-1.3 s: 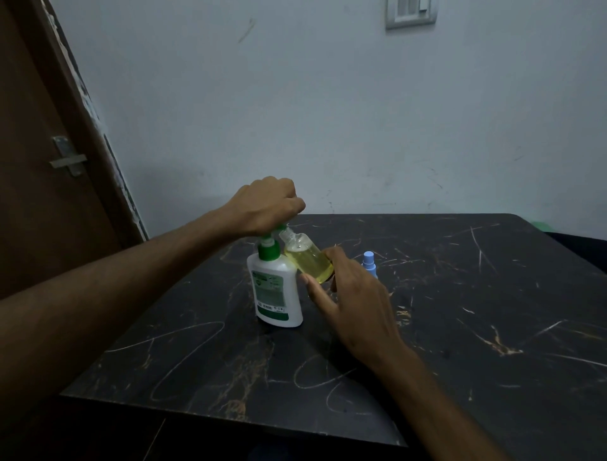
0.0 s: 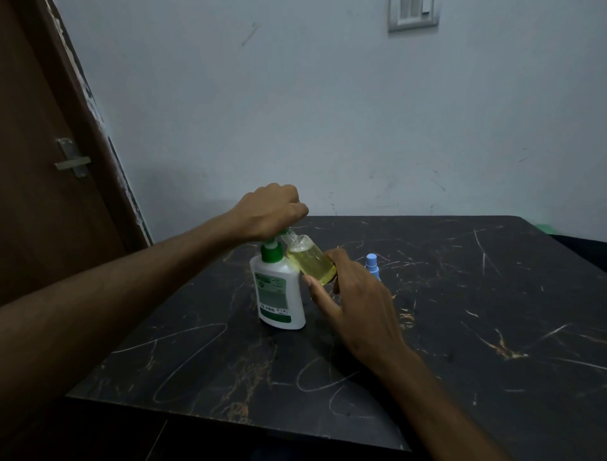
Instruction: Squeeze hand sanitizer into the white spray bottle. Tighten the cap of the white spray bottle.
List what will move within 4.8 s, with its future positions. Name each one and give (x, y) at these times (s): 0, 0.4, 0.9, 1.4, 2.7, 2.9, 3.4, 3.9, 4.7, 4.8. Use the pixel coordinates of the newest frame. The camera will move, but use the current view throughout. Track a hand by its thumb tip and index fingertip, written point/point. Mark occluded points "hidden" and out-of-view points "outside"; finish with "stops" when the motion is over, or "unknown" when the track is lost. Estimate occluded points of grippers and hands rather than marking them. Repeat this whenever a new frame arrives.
small clear spray bottle with yellow liquid: (311, 259) (311, 259) (311, 260) (312, 260) (312, 261) (311, 260) (317, 262) (348, 292) (339, 335) (340, 335)
left hand: (301, 208)/(281, 213) (302, 209)/(283, 214) (303, 206)/(283, 215) (300, 200)/(283, 209) (302, 202)/(285, 213) (302, 205)/(283, 214) (296, 192)/(281, 194) (296, 187)/(281, 193) (348, 353)/(329, 313) (352, 353)/(337, 312)
right hand: (309, 276)/(323, 265) (310, 275)/(323, 264) (309, 276)/(323, 265) (309, 276)/(323, 265) (310, 276)/(322, 265) (310, 277)/(323, 266) (312, 276)/(321, 265) (339, 308)/(351, 276) (341, 356)/(343, 332) (343, 360)/(344, 331)

